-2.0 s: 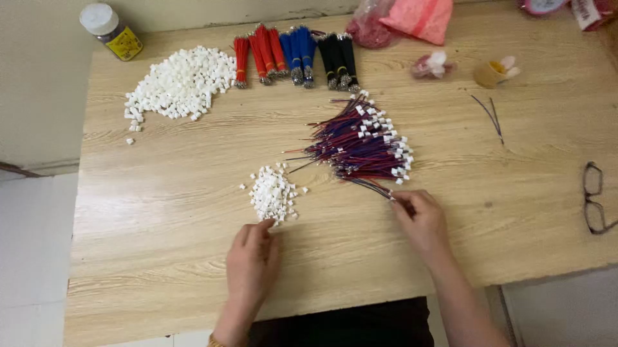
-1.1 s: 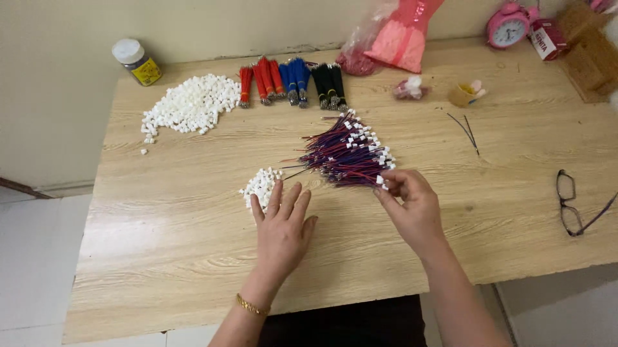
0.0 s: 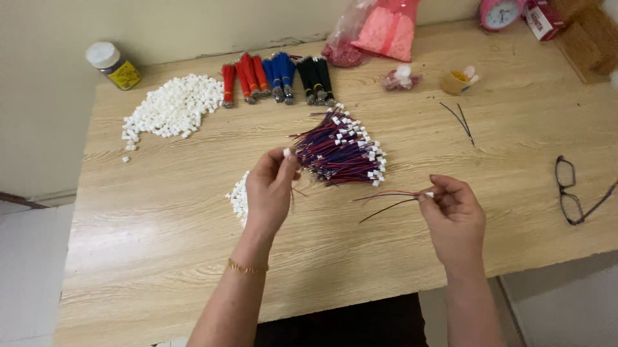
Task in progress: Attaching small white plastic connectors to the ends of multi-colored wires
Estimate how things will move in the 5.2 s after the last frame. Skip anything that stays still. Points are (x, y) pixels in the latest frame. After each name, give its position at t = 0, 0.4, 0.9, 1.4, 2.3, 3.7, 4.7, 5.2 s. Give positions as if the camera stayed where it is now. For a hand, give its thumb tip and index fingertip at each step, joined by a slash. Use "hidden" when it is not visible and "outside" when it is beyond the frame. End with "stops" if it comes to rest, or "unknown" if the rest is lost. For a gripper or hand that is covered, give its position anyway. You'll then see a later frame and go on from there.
red, blue and black wire set with white plug: (394, 199) (364, 208) (332, 203) (341, 209) (339, 212) (343, 224) (336, 219) (317, 232)
left hand: (291, 157)/(293, 153) (347, 164)/(348, 149) (335, 210)/(342, 196) (326, 218)/(330, 214) (301, 226)/(302, 228) (340, 230)/(350, 219) (303, 235)/(307, 236) (308, 235)/(313, 233)
right hand: (421, 199)/(436, 180) (390, 206)/(400, 182) (351, 202)/(353, 177) (356, 202)/(351, 199) (378, 194)/(374, 201) (345, 215)/(348, 220) (366, 204)/(376, 187) (321, 231)/(318, 231)

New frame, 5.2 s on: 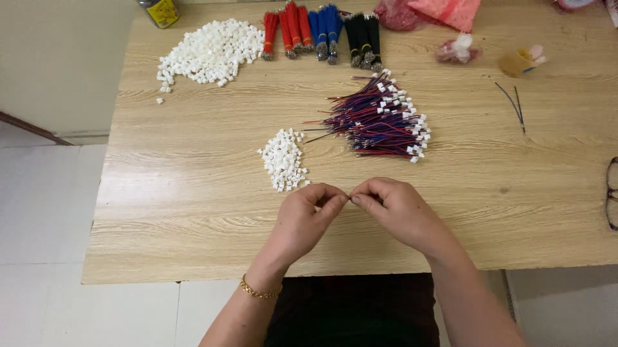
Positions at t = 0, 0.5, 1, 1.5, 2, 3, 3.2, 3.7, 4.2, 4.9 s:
left hand: (341, 199)/(345, 198) (344, 197)/(344, 195) (342, 192)/(343, 192) (336, 193)/(338, 197) (336, 193)/(338, 194) (309, 185)/(307, 183) (310, 184)/(306, 181) (327, 188)/(333, 195) (327, 197)/(334, 196) (328, 199)/(335, 197)
right hand: (355, 197)/(351, 197) (358, 197)/(354, 199) (358, 191)/(354, 192) (352, 198)/(351, 198) (352, 203)/(350, 205) (359, 205)/(354, 204) (359, 201)/(354, 200) (352, 208)/(352, 211) (351, 208)/(352, 215) (352, 210)/(356, 216)

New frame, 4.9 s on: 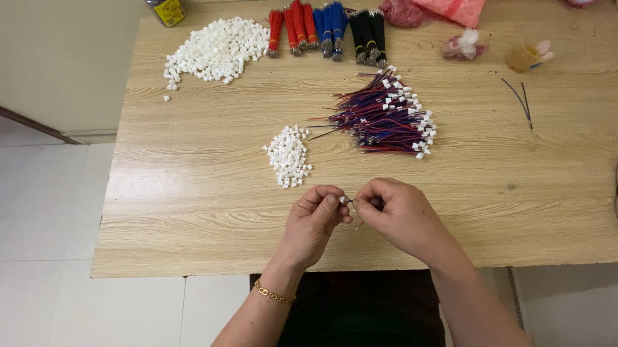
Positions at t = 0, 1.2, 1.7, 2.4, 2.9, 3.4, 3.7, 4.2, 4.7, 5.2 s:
red, blue and black wire set with white plug: (352, 201) (349, 192) (346, 190) (348, 192) (350, 194) (346, 190) (350, 198) (362, 209) stops
left hand: (334, 195)/(341, 193) (332, 186)/(339, 184) (329, 185)/(335, 184) (332, 188)/(337, 186) (335, 191)/(340, 189) (336, 189)/(341, 186) (332, 197)/(334, 195) (331, 203)/(332, 197) (335, 197)/(337, 190) (372, 157)/(366, 128)
right hand: (358, 206)/(362, 212) (355, 193)/(351, 199) (350, 199)/(347, 197) (353, 194)/(358, 197) (356, 194)/(362, 201) (349, 192)/(355, 195) (370, 193)/(364, 180) (417, 139)/(421, 131) (412, 137)/(417, 133) (415, 130)/(416, 121)

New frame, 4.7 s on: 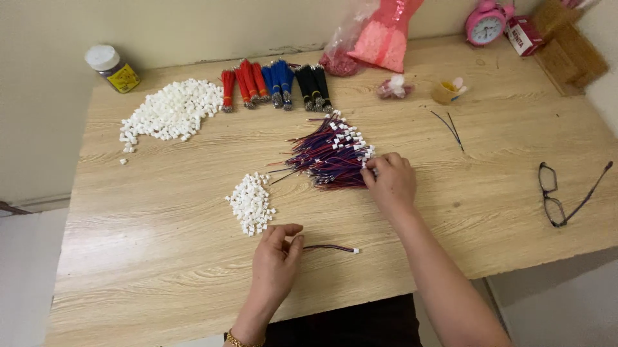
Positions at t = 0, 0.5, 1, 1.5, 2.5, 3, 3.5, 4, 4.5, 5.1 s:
red, blue and black wire set with white plug: (346, 169) (338, 167) (335, 185) (340, 185) (334, 205) (331, 209) (338, 206) stops
left hand: (300, 238)/(302, 230) (323, 199)/(314, 174) (332, 189)/(338, 181) (306, 202)/(311, 202) (308, 220)/(315, 218) (320, 221)/(327, 216) (317, 224)/(323, 226) (320, 215)/(328, 211) (316, 219)/(326, 222) (316, 224)/(323, 224)
right hand: (364, 170)/(368, 166) (360, 168)/(359, 160) (342, 188)/(339, 178) (371, 176)/(374, 162) (356, 200)/(356, 177) (344, 203)/(339, 185) (359, 194)/(359, 175) (352, 198)/(349, 180) (353, 199)/(350, 178) (362, 195)/(359, 175)

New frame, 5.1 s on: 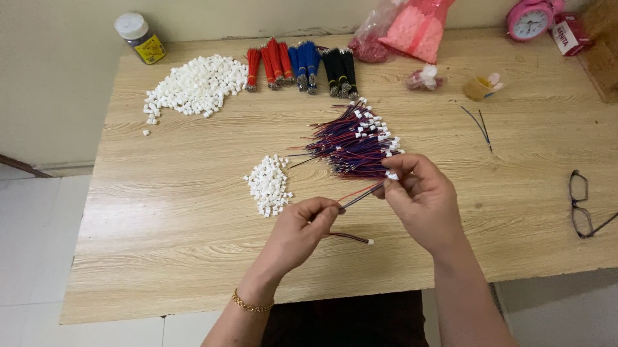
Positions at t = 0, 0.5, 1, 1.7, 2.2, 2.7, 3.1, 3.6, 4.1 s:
red, blue and black wire set with white plug: (360, 195) (365, 188) (355, 189) (343, 197) (327, 221) (326, 218) (326, 218) (328, 225) (330, 204)
left hand: (336, 208)/(343, 209) (330, 203)/(334, 206) (318, 201)/(320, 206) (319, 204)/(321, 208) (325, 226)/(325, 225) (319, 220)/(322, 224) (321, 220)/(323, 224) (317, 240)/(321, 238) (321, 221)/(329, 214)
right hand: (387, 184)/(386, 163) (402, 178)/(401, 162) (393, 178)/(394, 163) (360, 191)/(352, 177) (332, 220)/(329, 220) (332, 220)/(332, 218) (333, 223)/(334, 225) (329, 222)/(328, 224) (331, 203)/(329, 202)

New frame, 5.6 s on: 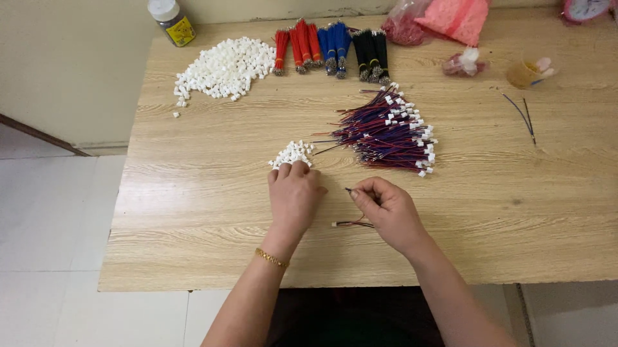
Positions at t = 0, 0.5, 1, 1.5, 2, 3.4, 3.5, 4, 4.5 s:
red, blue and black wire set with white plug: (359, 199) (359, 198) (360, 199) (356, 199) (349, 201) stops
left hand: (323, 192)/(316, 179) (312, 192)/(308, 178) (315, 184)/(313, 180) (318, 181)/(322, 177) (329, 195)/(339, 193) stops
right hand: (354, 193)/(352, 193) (355, 195)/(353, 195) (357, 197)/(355, 195) (357, 200)/(355, 198) (353, 206)/(356, 206) (350, 203)/(349, 204) (351, 201)/(344, 189) (348, 209)/(344, 203) (351, 198)/(357, 203)

